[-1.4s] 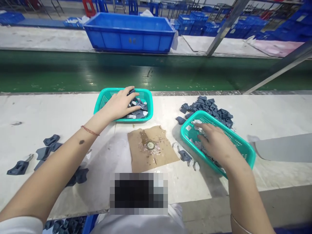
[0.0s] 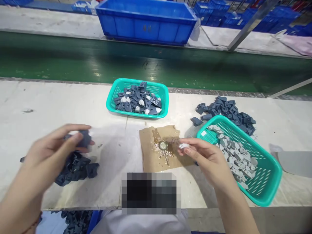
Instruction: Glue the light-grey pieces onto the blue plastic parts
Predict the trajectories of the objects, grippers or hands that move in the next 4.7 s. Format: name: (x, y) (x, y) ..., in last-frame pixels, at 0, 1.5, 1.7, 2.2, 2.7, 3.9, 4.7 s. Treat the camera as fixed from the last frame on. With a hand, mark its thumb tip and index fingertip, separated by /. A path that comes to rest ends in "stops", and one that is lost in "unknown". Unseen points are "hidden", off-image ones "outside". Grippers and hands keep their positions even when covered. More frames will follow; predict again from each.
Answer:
blue plastic part: (83, 138) (149, 156) (149, 158) (151, 157) (152, 158) (151, 160) (149, 162)
light-grey piece: (184, 146) (164, 148) (164, 148) (171, 148) (161, 156) (159, 157) (160, 162)
left hand: (87, 132)/(89, 130) (152, 158)/(155, 152) (154, 160)/(152, 155) (155, 160)/(156, 155) (156, 161)/(156, 157) (155, 161)/(157, 162) (151, 167)/(158, 156)
right hand: (183, 148)/(178, 143) (164, 146)/(164, 150) (165, 146)/(165, 150) (170, 142)/(173, 148) (162, 149)/(164, 154) (159, 152)/(162, 164) (162, 161)/(158, 166)

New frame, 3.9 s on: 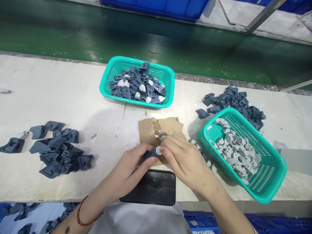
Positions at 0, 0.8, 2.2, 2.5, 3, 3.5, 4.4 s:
blue plastic part: (150, 154) (148, 156) (124, 70) stops
light-grey piece: (158, 150) (160, 155) (117, 72) stops
blue plastic part: hidden hidden hidden hidden (49, 128) (58, 125) (148, 150)
light-grey piece: hidden hidden hidden (227, 131) (181, 137) (175, 135) (160, 138)
left hand: (156, 156)/(158, 156) (151, 162)/(160, 152) (98, 111)/(97, 99) (63, 126)/(59, 119) (59, 123)/(63, 125) (54, 113)/(76, 125) (152, 154)/(156, 145)
right hand: (161, 147)/(163, 159) (164, 157)/(159, 162) (220, 141)/(215, 139) (225, 135)/(224, 137) (183, 136)/(178, 130) (177, 133)/(170, 128) (162, 137)/(158, 141)

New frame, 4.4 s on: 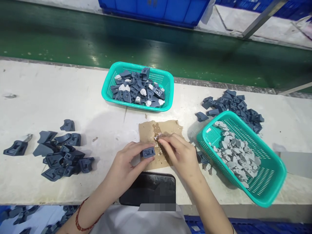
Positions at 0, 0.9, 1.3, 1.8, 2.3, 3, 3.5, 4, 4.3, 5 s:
light-grey piece: (160, 141) (166, 142) (163, 146) (158, 148) (156, 150) (160, 153) hidden hidden hidden hidden
blue plastic part: (68, 125) (68, 125) (68, 125) (68, 125) (68, 125) (68, 125) (68, 125) (68, 125) (65, 126) (133, 146)
light-grey piece: hidden hidden hidden hidden hidden hidden hidden hidden (210, 146) (173, 143)
left hand: (152, 156)/(156, 148) (148, 153)/(143, 151) (148, 155)/(153, 144) (147, 156)/(155, 147) (150, 155)/(154, 149) (153, 159)/(158, 154) (126, 101)/(118, 76) (68, 126)/(63, 118) (75, 125)/(70, 122) (138, 149)/(137, 139)
right hand: (162, 140)/(158, 144) (167, 141)/(164, 139) (163, 143)/(161, 141) (158, 146)/(154, 145) (158, 149)/(153, 148) (160, 152)/(159, 163) (216, 146)/(215, 149) (223, 143)/(223, 143) (214, 137)/(206, 138) (174, 135)/(177, 148)

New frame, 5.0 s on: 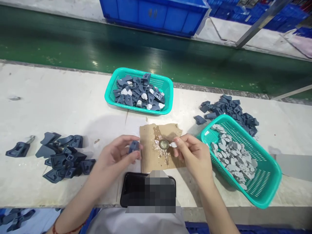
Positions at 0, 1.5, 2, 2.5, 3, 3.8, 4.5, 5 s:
blue plastic part: (135, 148) (150, 155) (150, 156) (150, 157) (152, 164) hidden hidden hidden
light-grey piece: (173, 145) (162, 151) (158, 152) (158, 154) (161, 164) hidden hidden hidden
left hand: (140, 150)/(139, 141) (154, 158)/(157, 155) (154, 158)/(158, 155) (154, 160)/(159, 156) (158, 166)/(164, 165) (142, 90)/(140, 69) (148, 100)/(150, 91) (90, 168)/(97, 155)
right hand: (174, 137)/(176, 150) (162, 143)/(165, 157) (158, 146)/(164, 161) (160, 147)/(163, 161) (165, 153)/(160, 169) (221, 147)/(219, 145) (208, 142)/(206, 142) (216, 137)/(214, 136)

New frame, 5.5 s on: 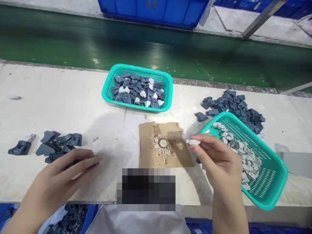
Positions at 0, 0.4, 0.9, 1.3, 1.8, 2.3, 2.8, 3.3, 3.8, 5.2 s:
blue plastic part: (91, 162) (133, 148) (142, 150) (143, 150) (146, 152) (145, 153) (144, 155) (144, 155) (143, 157) (143, 158)
light-grey piece: (194, 142) (172, 140) (163, 145) (164, 145) (170, 146) (159, 152) (155, 155) (158, 156) (154, 157) (156, 158)
left hand: (90, 167)/(102, 161) (134, 152)/(136, 133) (144, 153)/(146, 148) (145, 153)/(144, 148) (151, 158)/(151, 151) (152, 159)/(150, 150) (152, 155)/(150, 154) (148, 155)/(148, 154) (149, 158)/(149, 156) (149, 159)/(148, 157)
right hand: (191, 145)/(191, 140) (171, 143)/(170, 139) (166, 148)/(160, 145) (168, 147)/(163, 147) (173, 142)/(176, 149) (163, 150)/(165, 155) (158, 154)/(160, 159) (161, 154)/(164, 159) (158, 157)/(160, 161) (162, 156)/(164, 161)

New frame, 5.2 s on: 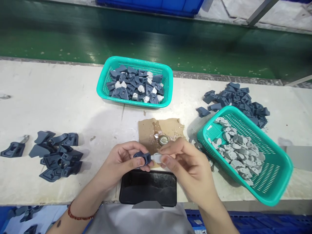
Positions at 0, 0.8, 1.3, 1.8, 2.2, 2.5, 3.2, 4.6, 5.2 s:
blue plastic part: (142, 158) (142, 157) (142, 157) (142, 157) (142, 159) (141, 161) (140, 161) (144, 158) (151, 166)
light-grey piece: (156, 158) (155, 159) (151, 158) (151, 159) (152, 162) (151, 164) (153, 167) (157, 159) (185, 158)
left hand: (149, 159)/(148, 157) (144, 155)/(148, 154) (145, 156)/(149, 154) (145, 156)/(146, 153) (148, 160)/(147, 155) (147, 162)/(146, 156) (142, 165)/(144, 157) (151, 157)/(150, 151) (149, 156)/(162, 158)
right hand: (162, 156)/(165, 161) (159, 163)/(157, 158) (156, 161)/(152, 161) (156, 159)/(152, 162) (157, 162)/(153, 167) (157, 166)/(154, 171) (156, 173)/(156, 169) (163, 158)/(164, 162) (195, 155)/(185, 151)

